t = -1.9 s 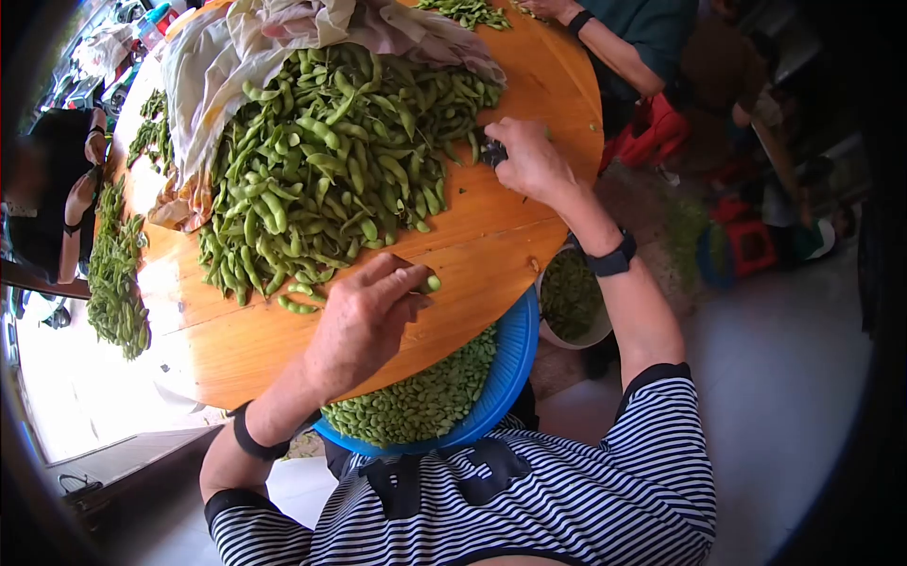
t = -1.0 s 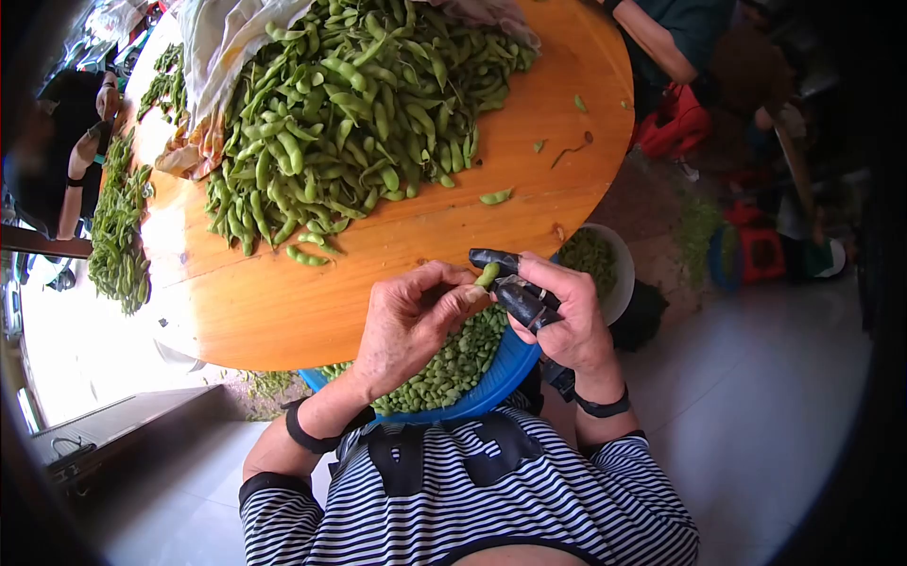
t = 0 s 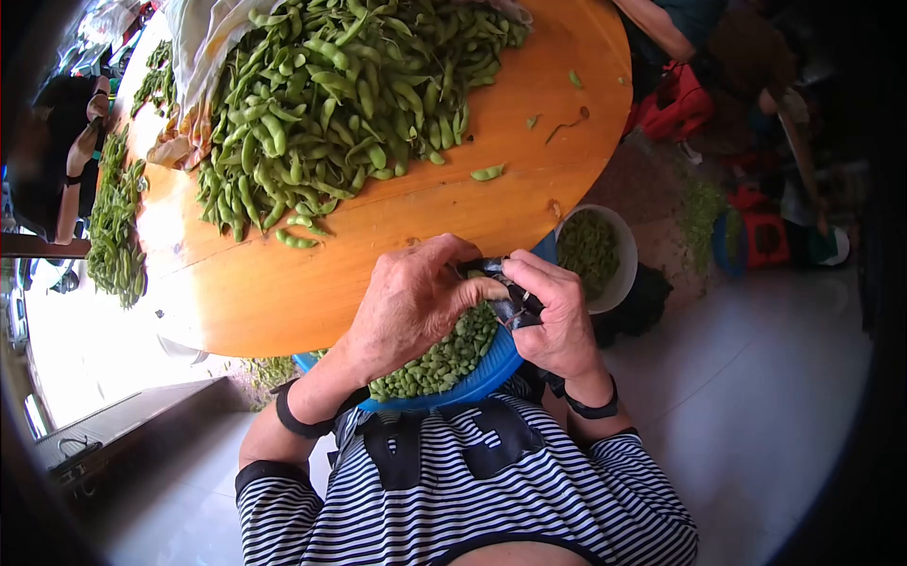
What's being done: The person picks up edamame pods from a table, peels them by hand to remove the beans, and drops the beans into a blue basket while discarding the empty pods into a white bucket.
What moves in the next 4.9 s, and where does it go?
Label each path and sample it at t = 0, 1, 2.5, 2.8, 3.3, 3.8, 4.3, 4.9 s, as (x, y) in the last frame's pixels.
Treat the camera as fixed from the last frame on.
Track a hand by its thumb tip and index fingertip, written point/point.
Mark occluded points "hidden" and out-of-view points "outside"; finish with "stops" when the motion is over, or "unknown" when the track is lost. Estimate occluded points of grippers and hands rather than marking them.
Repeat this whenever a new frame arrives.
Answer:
green edamame pod: (475, 275) (479, 287) (478, 291) (532, 297) hidden hidden hidden hidden
green edamame pod: (488, 173) (488, 173) (488, 173) (488, 173) (493, 172) (512, 240) (492, 261) (496, 286)
left hand: (492, 288)/(472, 260) (477, 295)/(464, 293) (466, 299)/(478, 278) (482, 322)/(498, 312) (470, 179)/(482, 163) (493, 255)/(496, 244) (485, 274)/(480, 269) (508, 297)/(494, 297)
right hand: (514, 312)/(502, 274) (532, 313)/(502, 297) (510, 333)/(508, 297) (564, 312)/(562, 301) (630, 285)/(632, 253) (550, 278)/(529, 261) (529, 294)/(518, 282) (526, 306)/(520, 288)

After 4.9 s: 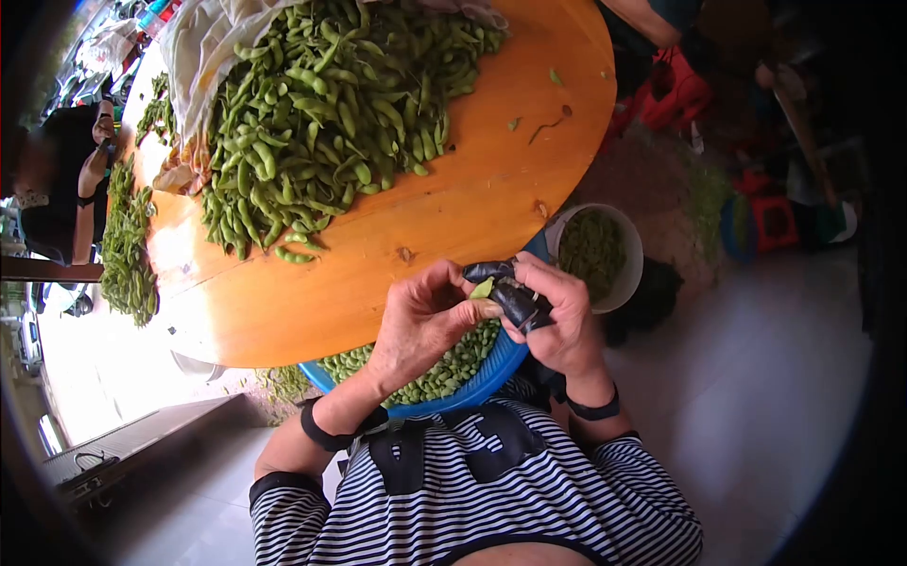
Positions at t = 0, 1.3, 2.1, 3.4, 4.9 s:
green edamame pod: hidden hidden hidden (465, 262) (571, 278)
left hand: (491, 298)/(478, 299) (432, 181)/(435, 163) (419, 147)/(430, 125) (451, 266)/(455, 263) (477, 349)/(491, 334)
right hand: (512, 306)/(505, 289) (625, 282)/(625, 247) (550, 264)/(535, 228) (516, 271)/(489, 267) (610, 294)/(599, 272)

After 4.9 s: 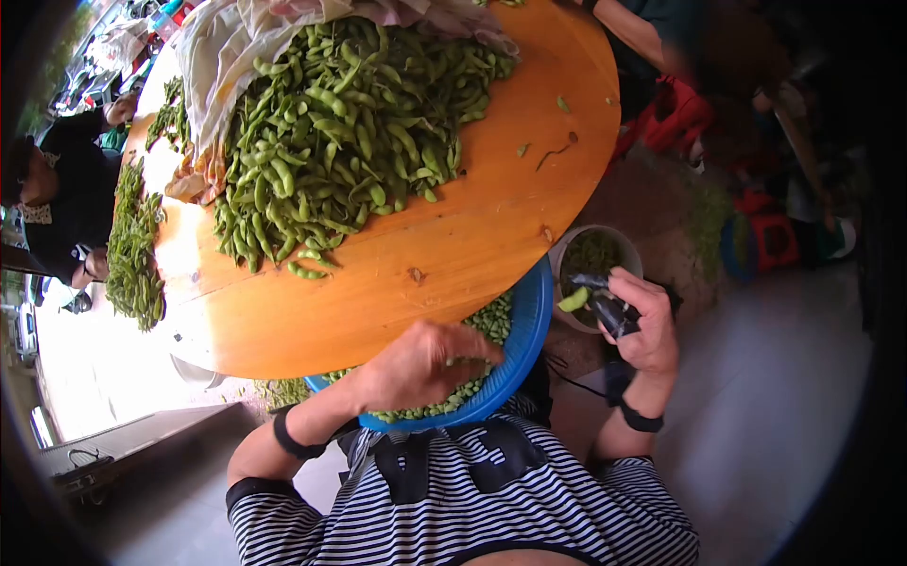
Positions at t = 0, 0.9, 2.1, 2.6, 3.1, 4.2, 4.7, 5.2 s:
left hand: (484, 367)/(497, 352) (456, 380)/(474, 365) (455, 351)/(462, 348) (444, 248)/(452, 238) (454, 263)/(452, 241) (459, 290)/(457, 289) (476, 306)/(464, 304) (462, 291)/(475, 296)
right hand: (610, 315)/(601, 295) (518, 124)/(506, 112) (506, 189)/(507, 182) (498, 230)/(487, 217) (500, 248)/(485, 220) (500, 300)/(484, 283) (493, 309)/(477, 291) (489, 316)/(486, 282)

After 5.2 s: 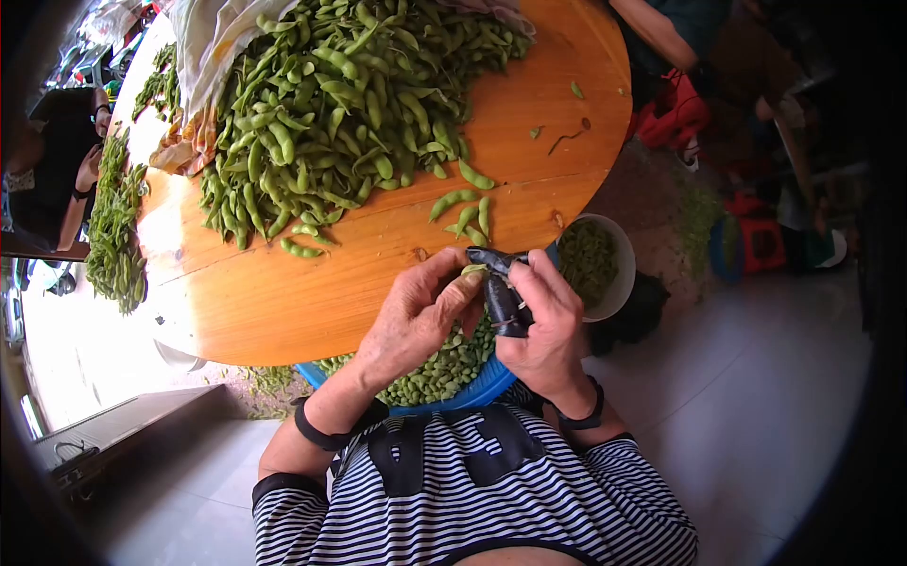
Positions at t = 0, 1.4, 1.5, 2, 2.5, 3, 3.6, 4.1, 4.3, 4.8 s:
green edamame pod: (465, 218) (497, 247) (501, 263) (491, 284) (489, 286) hidden hidden hidden hidden hidden
green edamame pod: (471, 233) (471, 233) (471, 233) (471, 233) (471, 233) (471, 233) (473, 231) (491, 289) (491, 293) (501, 312)
left hand: (477, 275)/(488, 282) (496, 245)/(494, 256) (499, 263)/(501, 274) (477, 281)/(477, 292) (483, 288)/(465, 283) (482, 316)/(474, 315) (438, 242)/(460, 222) (479, 294)/(483, 296) (477, 297)/(480, 297) (481, 307)/(485, 313)
right hand: (503, 303)/(504, 267) (552, 294)/(534, 268) (530, 299)/(517, 272) (523, 303)/(502, 293) (516, 323)/(511, 283) (524, 320)/(515, 294) (599, 290)/(596, 257) (527, 321)/(510, 288) (522, 324)/(505, 285) (528, 321)/(508, 308)

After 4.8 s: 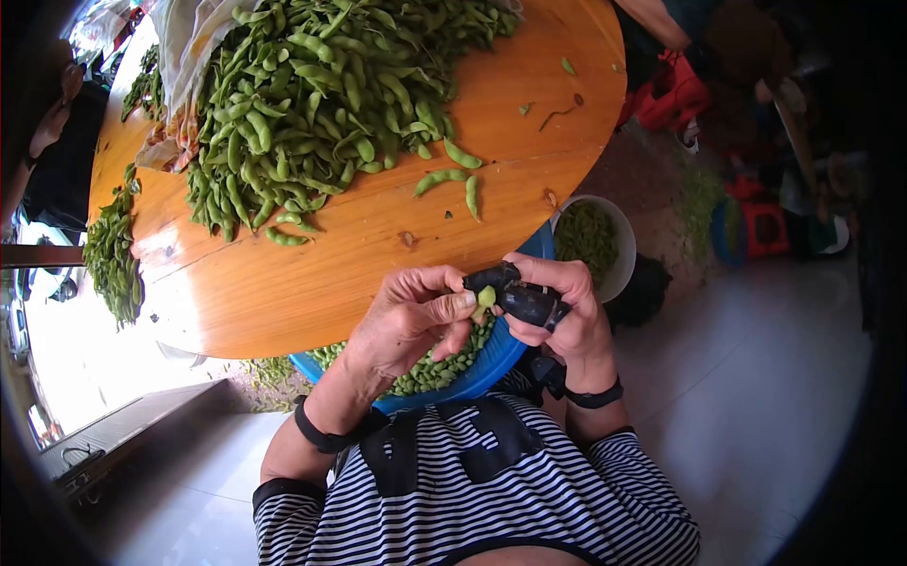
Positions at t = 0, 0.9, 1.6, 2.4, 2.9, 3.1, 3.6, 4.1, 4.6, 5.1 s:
green edamame pod: (486, 297) (461, 274) (524, 285) hidden hidden hidden hidden hidden hidden hidden
green edamame pod: (472, 197) (472, 197) (472, 197) (506, 244) (472, 273) (477, 278) (471, 280) (466, 286) stops
left hand: (468, 292)/(473, 298) (466, 276)/(486, 279) (487, 320)/(494, 294) (501, 258)/(496, 242) (464, 281)/(464, 286) (469, 284)/(467, 295) (478, 290)/(469, 288) (461, 295)/(458, 308) (446, 293)/(457, 297) (465, 303)/(467, 294)
right hand: (519, 306)/(497, 293) (491, 319)/(493, 281) (563, 293)/(540, 286) (557, 281)/(540, 246) (506, 306)/(499, 277) (508, 297)/(498, 275) (505, 306)/(492, 278) (507, 310)/(487, 300) (503, 303)/(481, 288) (488, 300)/(485, 278)

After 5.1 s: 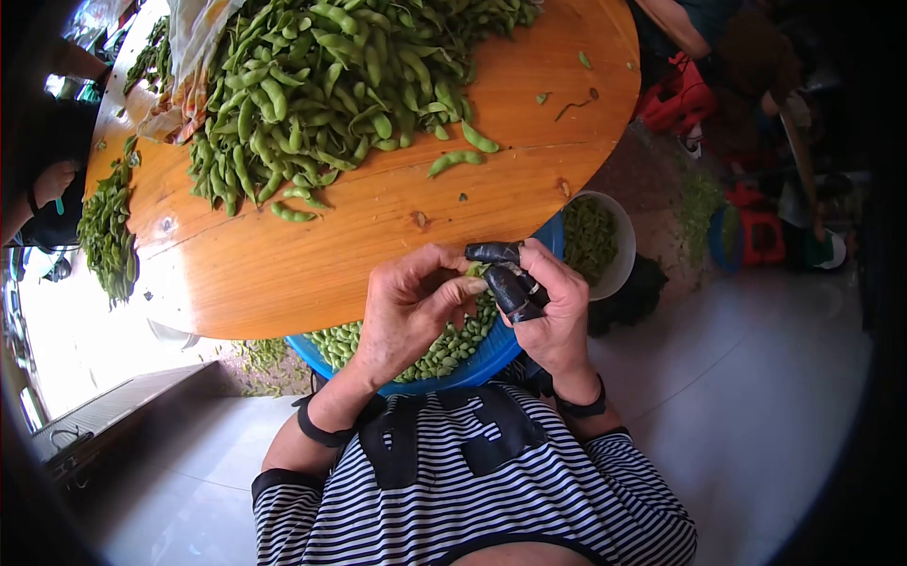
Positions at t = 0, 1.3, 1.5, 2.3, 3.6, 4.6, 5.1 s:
green edamame pod: (476, 270) (481, 270) (554, 275) hidden hidden hidden hidden
curved green edamame pod: (455, 158) (455, 158) (455, 158) (497, 240) (472, 279) (460, 273) (479, 289)
left hand: (477, 287)/(479, 278) (470, 278)/(466, 296) (471, 352)/(486, 345) (471, 250)/(481, 246) (456, 263)/(466, 296) (452, 279)/(477, 266) (449, 278)/(468, 289)
right hand: (501, 285)/(499, 262) (514, 286)/(490, 252) (580, 291)/(563, 260) (527, 280)/(518, 262) (501, 312)/(494, 287) (485, 297)/(489, 272) (523, 297)/(489, 287)

